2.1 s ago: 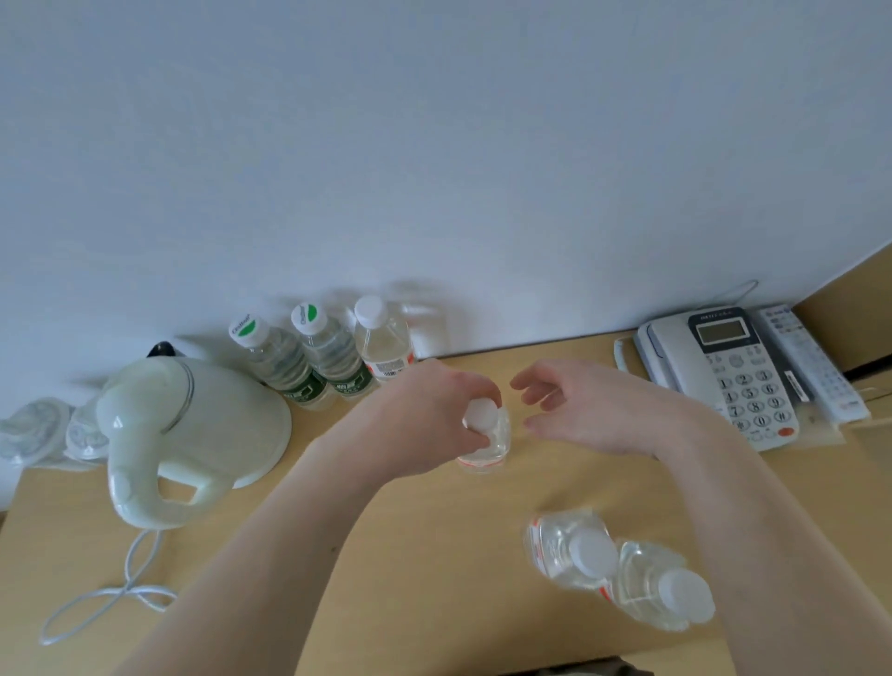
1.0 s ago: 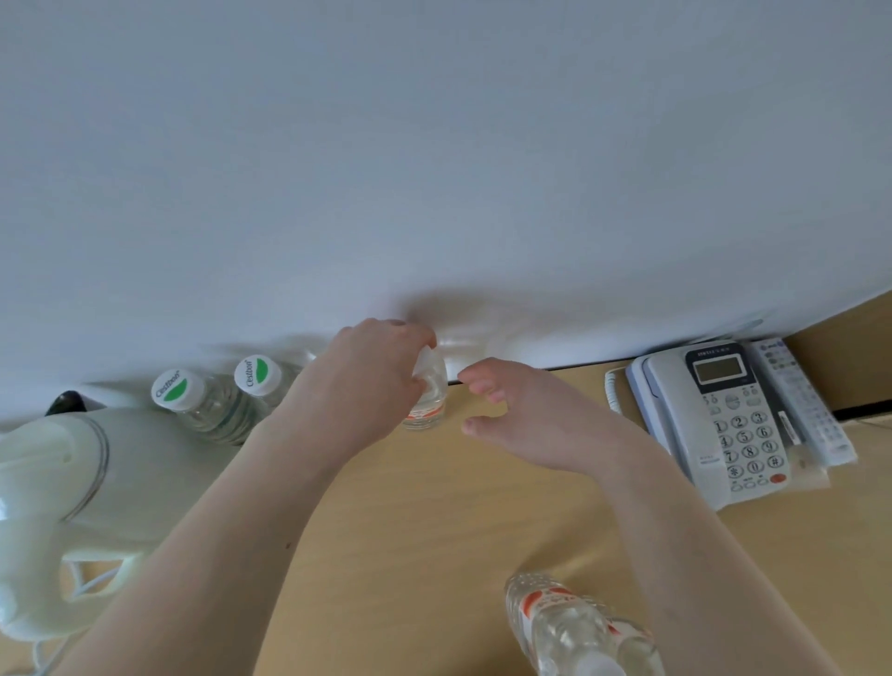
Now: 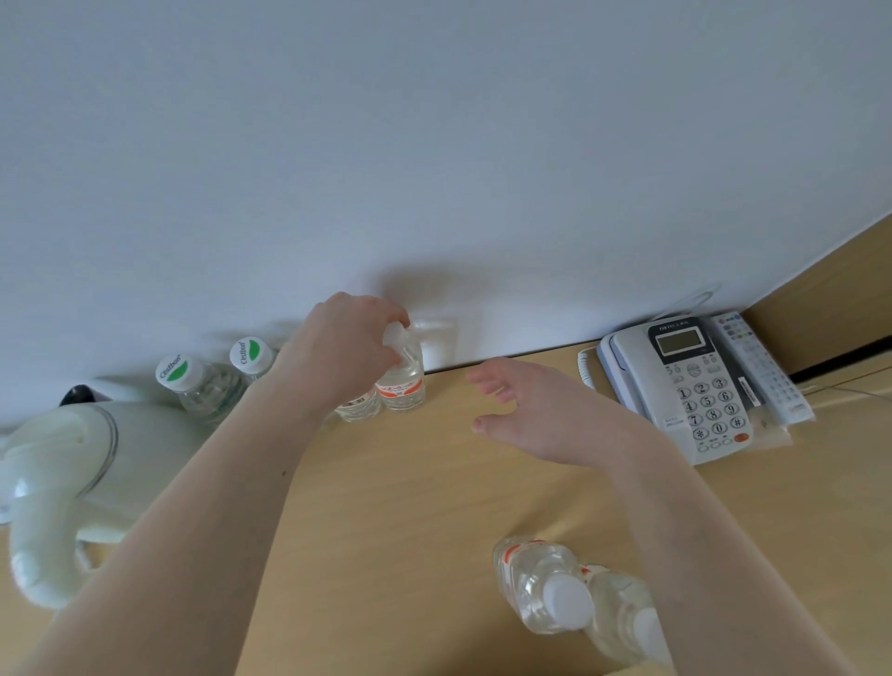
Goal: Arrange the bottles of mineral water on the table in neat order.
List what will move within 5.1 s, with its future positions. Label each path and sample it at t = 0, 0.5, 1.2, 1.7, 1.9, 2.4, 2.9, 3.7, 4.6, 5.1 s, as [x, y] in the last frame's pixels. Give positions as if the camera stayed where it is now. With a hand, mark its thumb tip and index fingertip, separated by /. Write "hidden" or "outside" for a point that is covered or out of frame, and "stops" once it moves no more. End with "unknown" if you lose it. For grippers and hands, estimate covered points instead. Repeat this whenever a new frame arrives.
red-label water bottle: [400, 371] [406, 364] [414, 387] stops
red-label water bottle: [541, 583] [541, 583] [541, 583] [541, 583] [541, 583] [544, 585] [533, 549] [499, 444] [468, 361] [462, 360]
left hand: [397, 345]/[407, 317] [402, 340]/[413, 312] [418, 353]/[416, 304] [526, 585]/[544, 516] [560, 662]/[572, 561] [573, 623]/[573, 566] [560, 576]/[560, 527] [518, 446]/[516, 409] [476, 344]/[476, 321] [461, 331]/[471, 307]
right hand: [471, 419]/[462, 371] [472, 418]/[464, 370] [501, 460]/[493, 413] [565, 547]/[551, 496] [585, 581]/[565, 529] [608, 582]/[578, 540] [597, 537]/[572, 494] [551, 442]/[530, 411] [495, 371]/[487, 347] [507, 378]/[497, 352]

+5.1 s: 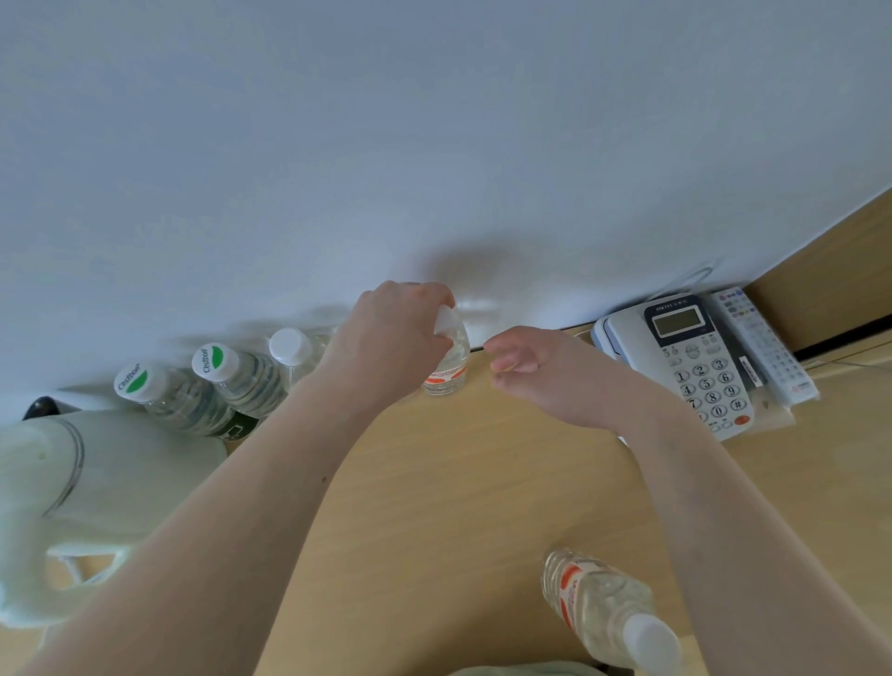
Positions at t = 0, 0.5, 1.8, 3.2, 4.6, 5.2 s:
red-label water bottle: [608, 609] [608, 609] [608, 609] [588, 559] [527, 347] [502, 343]
left hand: [440, 325]/[450, 298] [433, 314]/[441, 278] [598, 573]/[619, 529] [618, 577]/[612, 532] [537, 343]/[530, 322] [513, 304]/[504, 276]
right hand: [490, 373]/[481, 344] [522, 411]/[507, 384] [647, 578]/[620, 544] [623, 602]/[601, 511] [524, 408]/[537, 336] [502, 392]/[519, 324]

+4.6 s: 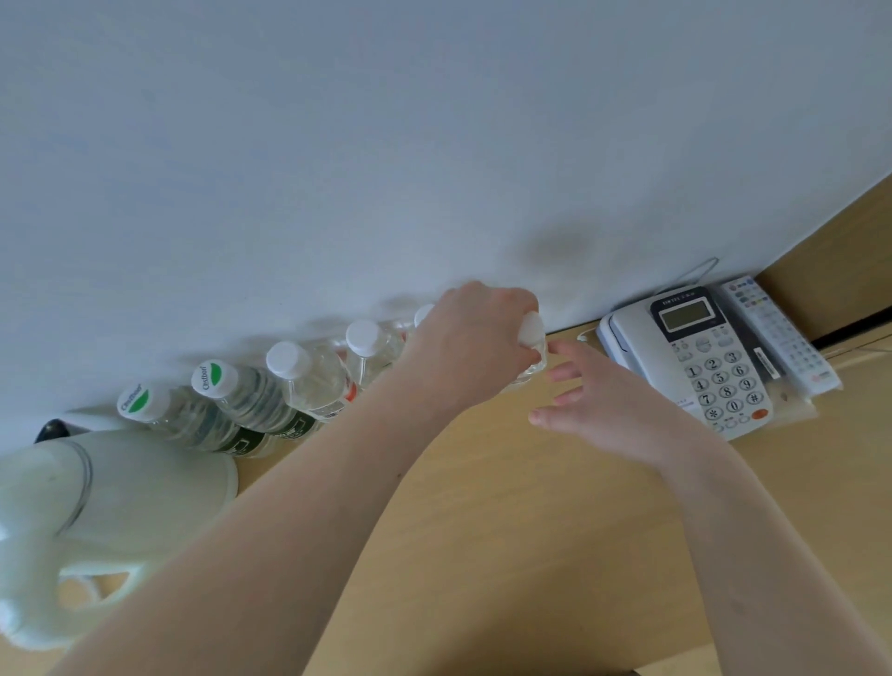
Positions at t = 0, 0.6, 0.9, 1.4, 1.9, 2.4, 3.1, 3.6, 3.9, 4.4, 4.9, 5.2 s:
green-label water bottle: [195, 421] [195, 421] [195, 421] [195, 421] [178, 430] [160, 440] [161, 447] [139, 416] stops
green-label water bottle: [255, 400] [255, 400] [255, 400] [255, 400] [255, 400] [255, 400] [255, 400] [255, 400] [255, 400] [266, 415] stops
red-label water bottle: [527, 348] [502, 346] [491, 332] stops
left hand: [536, 345]/[528, 324] [511, 306]/[501, 278] [477, 304]/[474, 277] [235, 345]/[236, 326] [178, 407]/[185, 388] [125, 417]/[137, 375] [148, 406]/[169, 370] [170, 409]/[174, 361] [224, 389]/[223, 335] [224, 379]/[250, 354] stops
right hand: [527, 412]/[538, 337] [504, 395]/[519, 326] [497, 415]/[505, 357] [357, 479]/[355, 415] [229, 467]/[230, 403] [192, 449]/[191, 393] [203, 451]/[201, 394] [233, 440]/[221, 399] [265, 426]/[250, 393] [288, 418]/[280, 383] [286, 421]/[279, 383] [307, 415]/[299, 381]

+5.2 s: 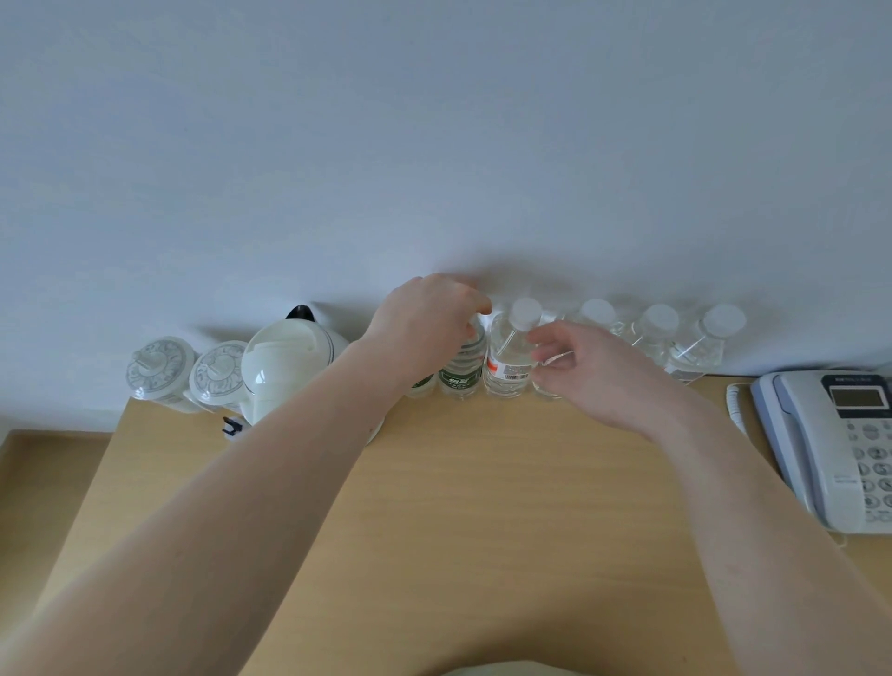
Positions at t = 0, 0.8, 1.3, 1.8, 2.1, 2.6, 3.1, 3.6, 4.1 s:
green-label water bottle: [463, 358] [470, 377] [470, 377] [470, 377] [470, 377] [470, 377] [470, 377] [470, 377] [471, 356]
red-label water bottle: [511, 350] [519, 357] [524, 362] [526, 361] [528, 361] [528, 361] [524, 359] [519, 357] [521, 351]
left hand: [464, 316]/[486, 302] [540, 313]/[541, 295] [523, 320]/[543, 306] [539, 321]/[541, 293] [535, 317]/[544, 295] [545, 321]/[537, 285] [537, 316]/[531, 288] [528, 310]/[535, 285] [450, 308]/[475, 300]
right hand: [531, 365]/[522, 336] [560, 368]/[553, 331] [581, 371]/[567, 333] [582, 370]/[571, 332] [588, 370]/[575, 331] [588, 369]/[575, 332] [582, 372]/[568, 334] stops

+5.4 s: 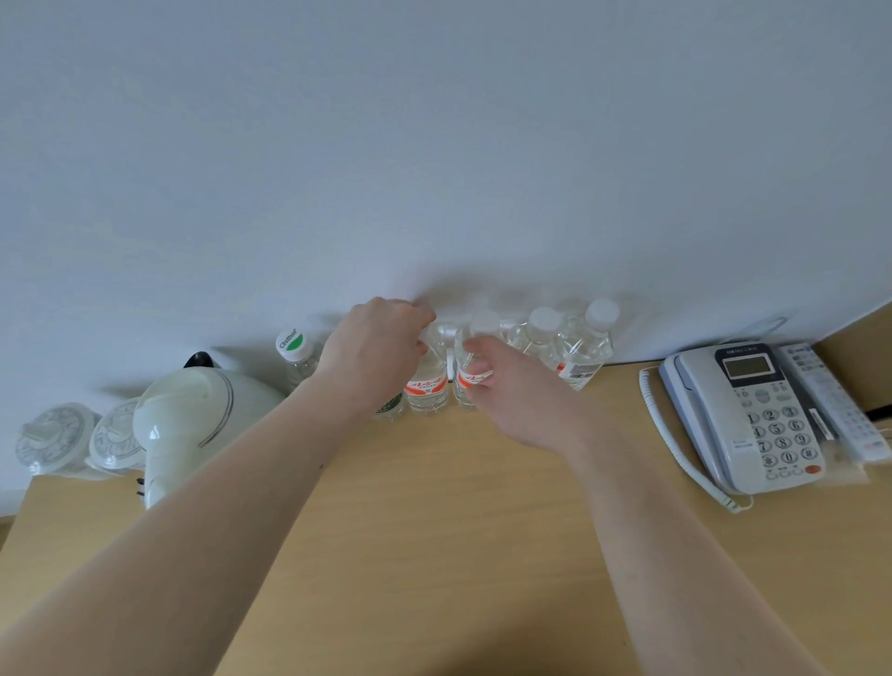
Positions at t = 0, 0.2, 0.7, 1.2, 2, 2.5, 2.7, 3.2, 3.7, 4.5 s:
red-label water bottle: [426, 371] [428, 369] [418, 335] stops
red-label water bottle: [477, 361] [477, 361] [477, 361] [480, 367] [480, 369] [487, 390] stops
red-label water bottle: [537, 342] [537, 342] [537, 342] [537, 342] [537, 342] [537, 342] [548, 364] [540, 365] [537, 370] [547, 370]
left hand: [414, 332]/[419, 319] [413, 334]/[420, 317] [497, 343]/[497, 290] [487, 337]/[484, 312] [484, 334]/[482, 304] [558, 331]/[545, 300] [547, 329]/[536, 309] [520, 320]/[539, 311] [551, 325]/[536, 303] [551, 330]/[537, 311]
right hand: [472, 378]/[464, 340] [487, 377]/[476, 339] [537, 378]/[523, 345] [544, 376]/[531, 341] [562, 376]/[548, 341] [590, 374]/[569, 343] [583, 371]/[563, 340] [605, 371]/[586, 340] [594, 370]/[576, 340] [578, 365]/[562, 335]

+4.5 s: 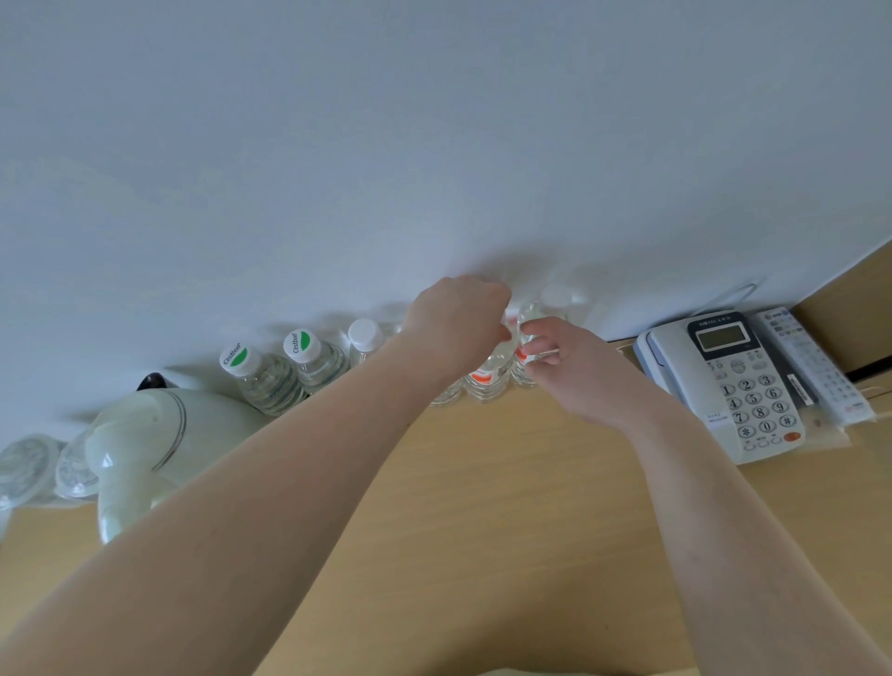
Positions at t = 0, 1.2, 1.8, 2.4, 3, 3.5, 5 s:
red-label water bottle: [538, 334] [538, 334] [538, 334] [538, 334] [538, 334] [538, 334] [557, 347]
left hand: [505, 321]/[491, 302] [504, 324]/[491, 308] [501, 323]/[506, 297] [494, 319]/[499, 304] [473, 313]/[494, 311] [481, 308]/[503, 298] [543, 306]/[541, 306]
right hand: [534, 355]/[518, 325] [528, 359]/[517, 325] [529, 356]/[516, 325] [539, 358]/[526, 331] [545, 359]/[531, 330] [557, 359]/[543, 329] [574, 356]/[559, 333]

